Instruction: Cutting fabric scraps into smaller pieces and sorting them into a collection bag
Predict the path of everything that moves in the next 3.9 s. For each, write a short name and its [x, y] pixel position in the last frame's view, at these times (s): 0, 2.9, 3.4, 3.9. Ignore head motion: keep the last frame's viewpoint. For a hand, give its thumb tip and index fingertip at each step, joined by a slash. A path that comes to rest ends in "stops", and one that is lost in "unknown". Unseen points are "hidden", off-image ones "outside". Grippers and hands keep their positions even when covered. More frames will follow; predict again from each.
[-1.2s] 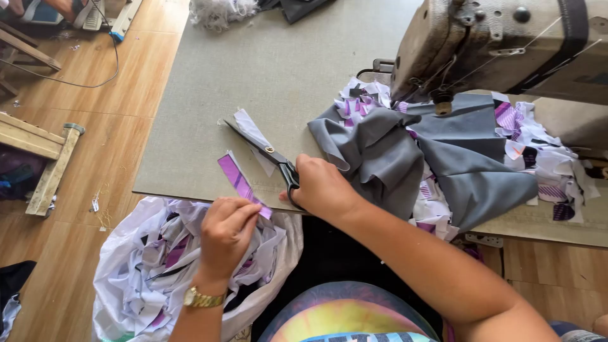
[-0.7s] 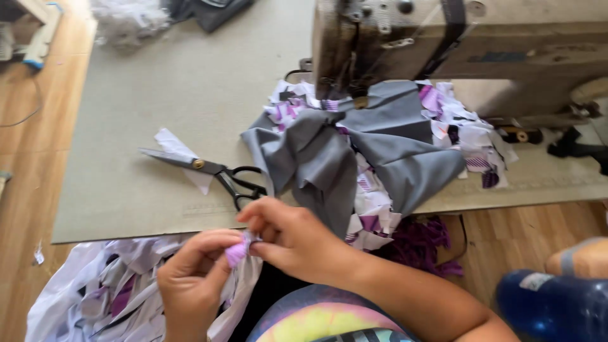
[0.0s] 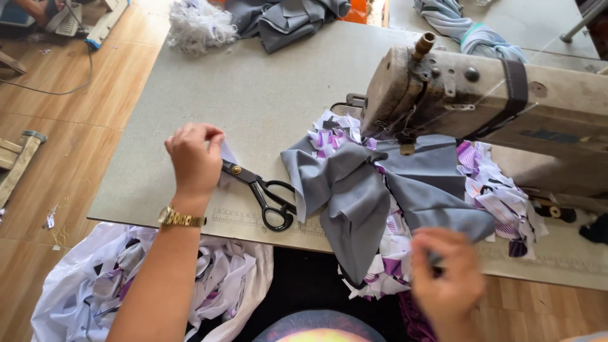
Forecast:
dark grey cloth piece: hidden outside [273, 1] [239, 18]
left hand: [221, 135]/[221, 137] [248, 6]/[252, 8] outside outside/[170, 4]
right hand: [416, 242]/[418, 241] [276, 238]/[278, 212] unknown

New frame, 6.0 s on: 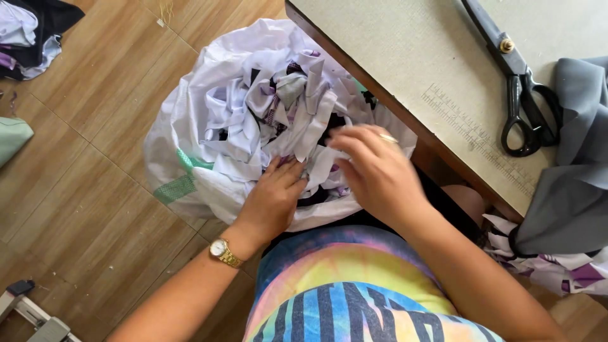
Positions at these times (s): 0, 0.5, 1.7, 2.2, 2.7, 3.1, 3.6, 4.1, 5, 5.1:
white woven sack of fabric scraps: [271, 128] [271, 128] [294, 139] [293, 135] [280, 116] [292, 130] stops
long purple and white fabric strip: hidden hidden hidden hidden hidden [272, 65] [503, 63] outside [416, 20] [407, 18]
left hand: [298, 189]/[307, 181] [299, 89]/[263, 51] outside [264, 19]/[270, 19] [267, 65]/[270, 71] [263, 68]/[274, 65] outside outside [385, 14]/outside [374, 21]/outside
right hand: [337, 159]/[325, 143] [346, 136]/[345, 123] [412, 158]/[436, 142] [391, 128]/[409, 100] [380, 108]/[385, 76] [489, 112]/[509, 74] [497, 126]/[547, 53] outside outside [557, 83]/[587, 61]

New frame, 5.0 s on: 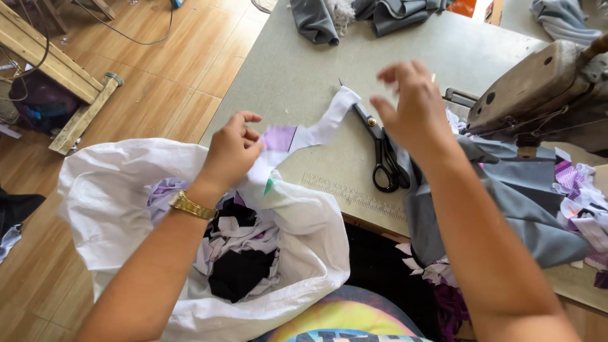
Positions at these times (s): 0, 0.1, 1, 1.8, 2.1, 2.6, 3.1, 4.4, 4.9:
black-handled tailor scissors: [373, 127] [373, 127] [365, 199] [324, 197] [340, 195] [341, 206] [349, 196] [356, 197] [383, 165]
long purple and white fabric strip: [275, 144] [273, 143] [277, 138] [277, 148] [282, 150] [281, 163] [281, 163] [292, 151] [326, 113]
left hand: [259, 145]/[260, 122] [257, 149]/[260, 122] [279, 160]/[282, 154] [275, 166]/[277, 165] [280, 161]/[279, 164] [316, 102]/[316, 106] [246, 222]/[238, 221] [188, 191]/[194, 169] [237, 99]/[249, 84]
right hand: [372, 102]/[380, 80] [378, 149]/[386, 133] [389, 237]/[380, 224] [334, 216]/[343, 233] [347, 212]/[357, 230] [354, 232]/[368, 238] [358, 208]/[362, 222] [363, 212]/[374, 230] [386, 180]/[390, 198]

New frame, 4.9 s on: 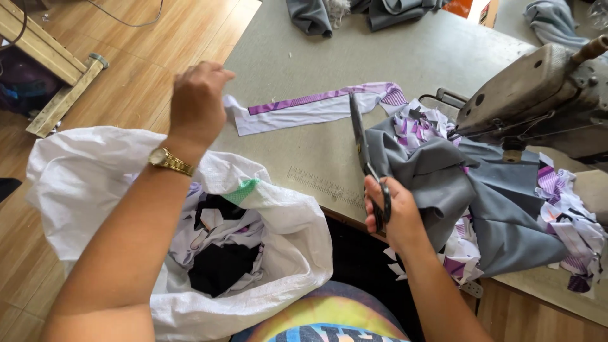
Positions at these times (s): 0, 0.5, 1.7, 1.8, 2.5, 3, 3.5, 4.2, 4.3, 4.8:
black-handled tailor scissors: [367, 163] [304, 193] [283, 183] [284, 189] [371, 190] [364, 188] [313, 175] [310, 163] [309, 163] [335, 182]
long purple and white fabric strip: [309, 107] [308, 107] [323, 105] [323, 105] [323, 105] [309, 110] [305, 110] [308, 111] [310, 109] [333, 105]
narrow white fabric offcut: hidden hidden [198, 161] [180, 182] [193, 159] hidden hidden hidden hidden hidden
left hand: [218, 88]/[231, 74] [241, 139]/[236, 125] [177, 177]/[173, 175] [149, 209]/[150, 202] [252, 180]/[248, 151] [264, 161]/[250, 134] [287, 166]/[267, 132] [287, 167]/[273, 135] [287, 167]/[274, 136] [252, 156]/[243, 138]
right hand: [368, 179]/[370, 197] [319, 214]/[331, 232] [286, 203]/[306, 214] [294, 213]/[312, 222] [382, 210]/[375, 230] [379, 205]/[369, 227] [323, 193]/[327, 216] [313, 180]/[322, 198] [309, 180]/[321, 195] [345, 199]/[353, 221]

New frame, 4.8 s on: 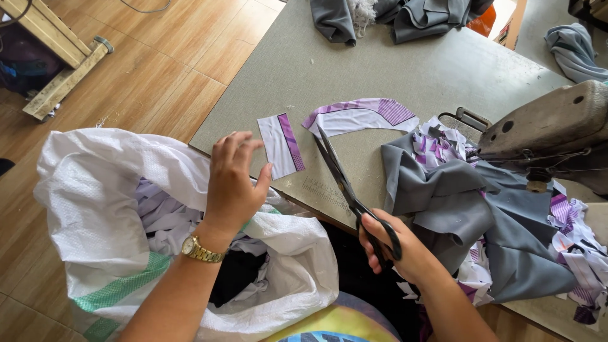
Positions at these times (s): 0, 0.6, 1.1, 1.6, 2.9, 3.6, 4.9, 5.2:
black-handled tailor scissors: [352, 198] [340, 240] [331, 222] [328, 217] [308, 180] [331, 214] [378, 209] [391, 214]
long purple and white fabric strip: [361, 115] [361, 115] [361, 115] [361, 115] [361, 115] [361, 115] [346, 116] [295, 129]
small fabric piece with purple band: [280, 145] [274, 143] [277, 149] [281, 150] [292, 133] [286, 132] hidden hidden
left hand: [268, 164]/[262, 145] [280, 169]/[255, 133] [280, 175]/[259, 137] [282, 176]/[261, 138] [268, 168]/[267, 163] [266, 135]/[267, 123] [308, 156]/[317, 137] [265, 152]/[266, 130]
right hand: [363, 216]/[368, 238] [368, 276]/[357, 281] [343, 250]/[356, 263] [336, 244]/[352, 257] [307, 207]/[324, 218] [333, 260]/[352, 261] [382, 234]/[390, 255] [403, 237]/[391, 256]

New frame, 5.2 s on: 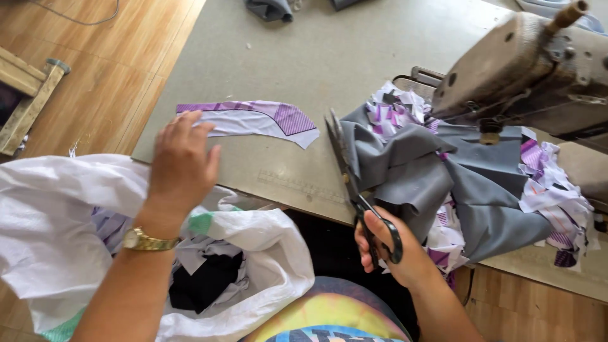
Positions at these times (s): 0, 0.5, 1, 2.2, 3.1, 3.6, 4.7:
black-handled tailor scissors: [354, 190] [347, 203] [329, 194] [323, 185] [341, 204] [315, 197] [309, 178]
long purple and white fabric strip: [249, 120] [239, 125] [237, 126] stops
left hand: [217, 149]/[213, 126] [275, 175]/[271, 142] [275, 174]/[270, 140] [272, 176]/[277, 142] [276, 177]/[255, 133] [276, 176]/[259, 135] [273, 178]/[267, 140]
right hand: [367, 212]/[361, 232] [358, 234]/[367, 252] [337, 223]/[349, 236] [326, 212]/[337, 226] [350, 239]/[363, 250] [321, 228]/[339, 240] [310, 203]/[324, 212]

